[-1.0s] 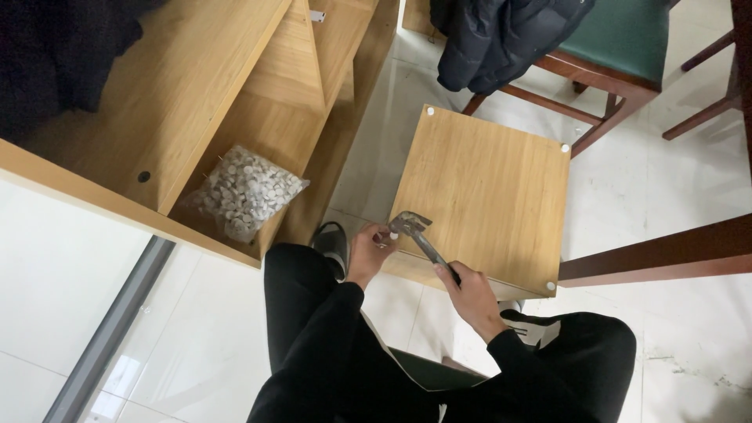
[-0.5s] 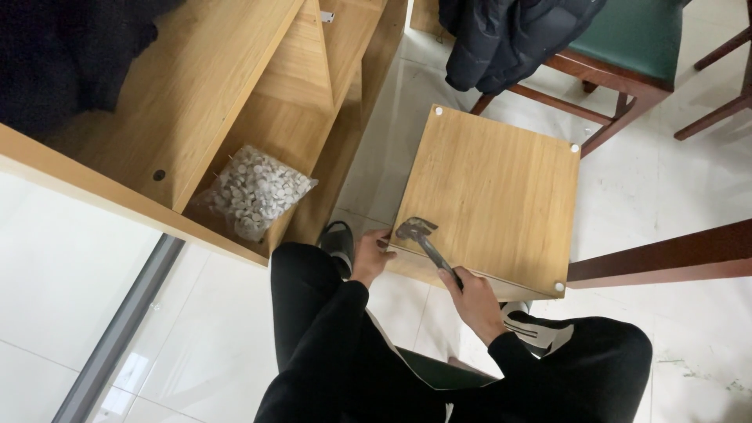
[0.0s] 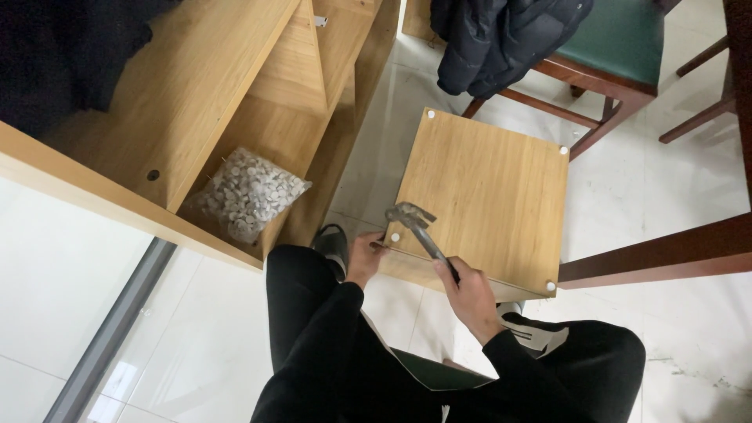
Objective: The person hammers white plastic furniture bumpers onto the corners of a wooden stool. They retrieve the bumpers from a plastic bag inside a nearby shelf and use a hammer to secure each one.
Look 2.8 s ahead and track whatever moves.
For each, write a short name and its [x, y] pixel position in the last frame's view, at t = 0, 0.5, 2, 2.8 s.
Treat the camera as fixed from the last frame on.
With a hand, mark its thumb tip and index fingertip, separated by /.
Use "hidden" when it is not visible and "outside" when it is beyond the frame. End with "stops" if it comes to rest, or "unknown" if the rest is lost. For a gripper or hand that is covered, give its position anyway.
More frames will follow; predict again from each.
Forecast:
metal claw hammer with black handle: [427, 242] [428, 253] [460, 238] [339, 118]
right hand: [436, 264]/[446, 280] [437, 270]/[447, 284] [461, 257]/[458, 275] [325, 122]/[335, 144]

